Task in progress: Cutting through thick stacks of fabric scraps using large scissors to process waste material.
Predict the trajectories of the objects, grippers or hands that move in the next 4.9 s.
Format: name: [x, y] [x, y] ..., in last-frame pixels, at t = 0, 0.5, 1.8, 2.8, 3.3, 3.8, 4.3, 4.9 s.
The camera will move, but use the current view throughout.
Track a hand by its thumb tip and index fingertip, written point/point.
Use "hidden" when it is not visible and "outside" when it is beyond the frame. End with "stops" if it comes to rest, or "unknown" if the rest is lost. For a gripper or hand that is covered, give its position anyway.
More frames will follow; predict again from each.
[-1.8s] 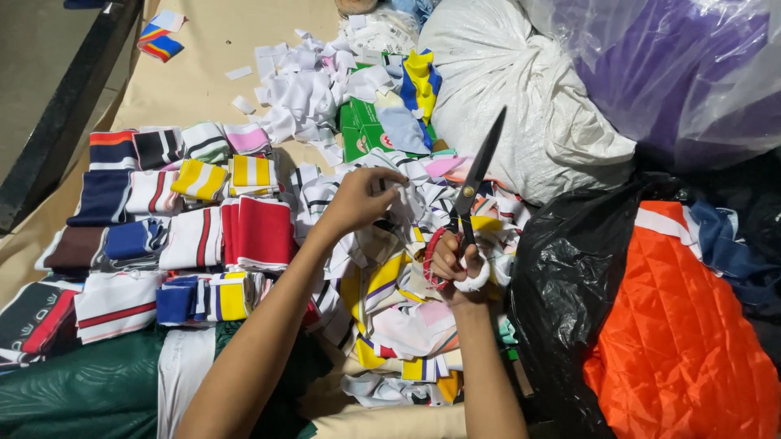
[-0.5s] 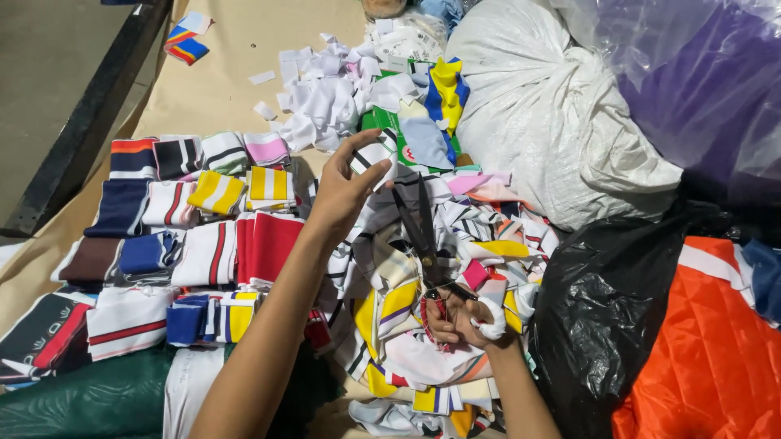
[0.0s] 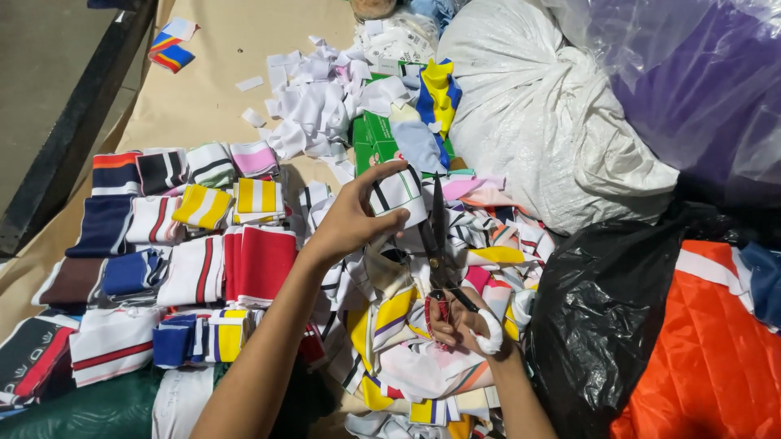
large black scissors with wrapped handles: [439, 266] [426, 265] stops
left hand: [407, 213]/[410, 161] [398, 213]/[407, 164] [397, 199]/[390, 181] [397, 210]/[392, 173] [398, 210]/[392, 172] [396, 209]/[393, 170] [397, 209]/[394, 169] [401, 212]/[398, 171]
right hand: [463, 311]/[432, 313] [436, 320]/[432, 320] [427, 313]/[428, 318] [426, 309]/[419, 317] [421, 310]/[420, 319] stops

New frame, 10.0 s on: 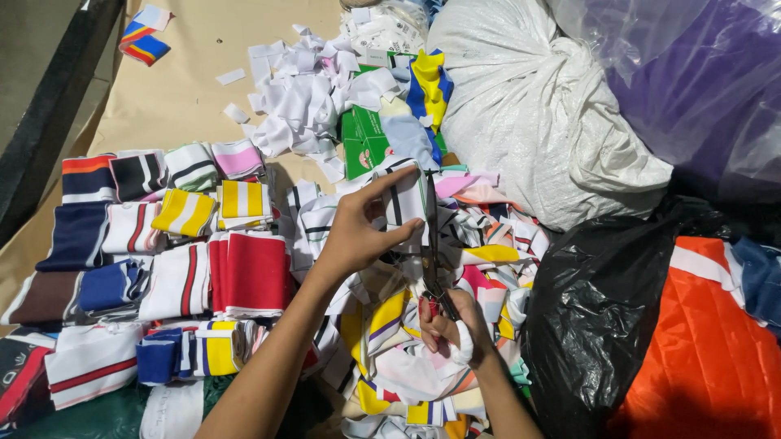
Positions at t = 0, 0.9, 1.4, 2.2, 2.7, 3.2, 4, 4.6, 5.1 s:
left hand: [418, 221]/[414, 170] [417, 224]/[418, 170] [418, 227]/[419, 168] [414, 205]/[412, 171] [421, 220]/[411, 165] [421, 222]/[412, 165] [420, 225]/[415, 165] [423, 230]/[419, 164] [424, 219]/[418, 164]

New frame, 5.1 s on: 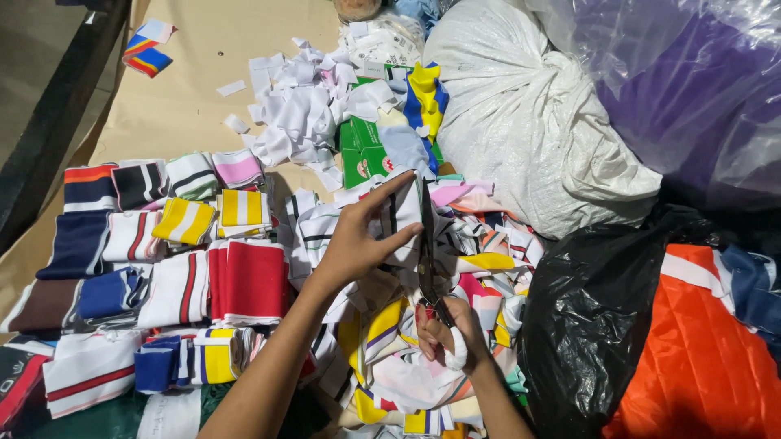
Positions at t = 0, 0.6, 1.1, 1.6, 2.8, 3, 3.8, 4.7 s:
left hand: [419, 228]/[413, 174] [408, 220]/[404, 176] [410, 228]/[405, 176] [409, 228]/[406, 175] [410, 232]/[407, 175] [411, 234]/[409, 175] [413, 240]/[408, 173] [413, 246]/[410, 172]

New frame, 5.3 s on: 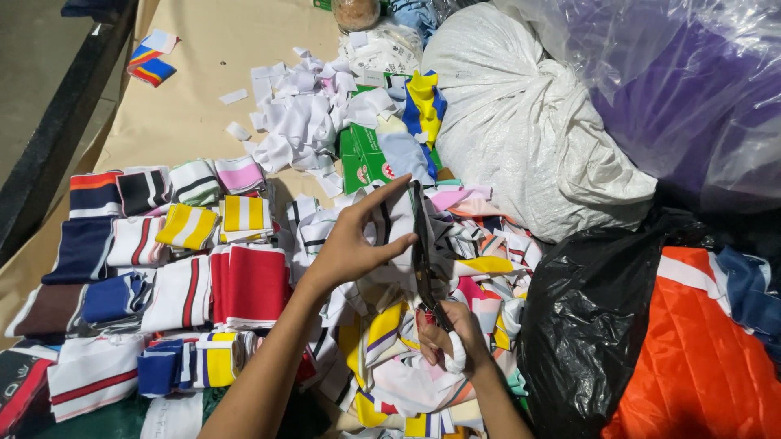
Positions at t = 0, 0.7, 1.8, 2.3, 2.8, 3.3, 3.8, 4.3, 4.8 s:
left hand: [414, 236]/[410, 177] [412, 239]/[407, 177] [409, 243]/[406, 173] [413, 248]/[407, 174] [407, 221]/[401, 175] [409, 230]/[404, 176] [410, 238]/[407, 176] stops

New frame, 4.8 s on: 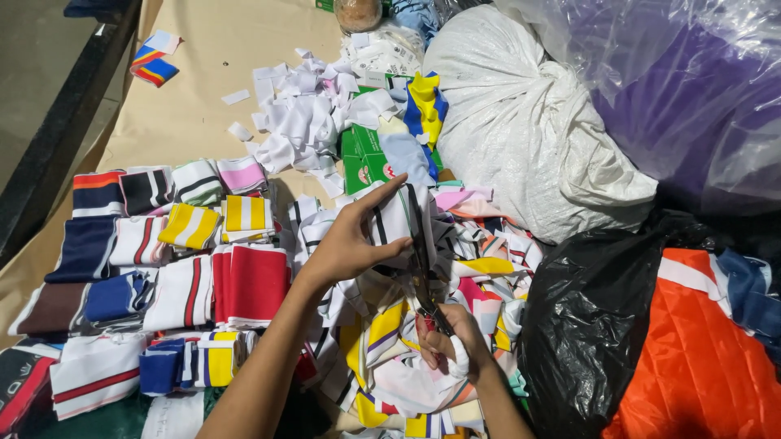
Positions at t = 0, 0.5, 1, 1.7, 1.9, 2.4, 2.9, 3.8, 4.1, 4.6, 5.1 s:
left hand: [409, 243]/[406, 176] [409, 244]/[406, 175] [411, 250]/[407, 173] [405, 218]/[397, 167] [402, 221]/[399, 178] [408, 233]/[408, 180] [406, 235]/[407, 180] [407, 239]/[408, 178] [405, 223]/[404, 179] [411, 235]/[404, 177] [412, 245]/[409, 178]

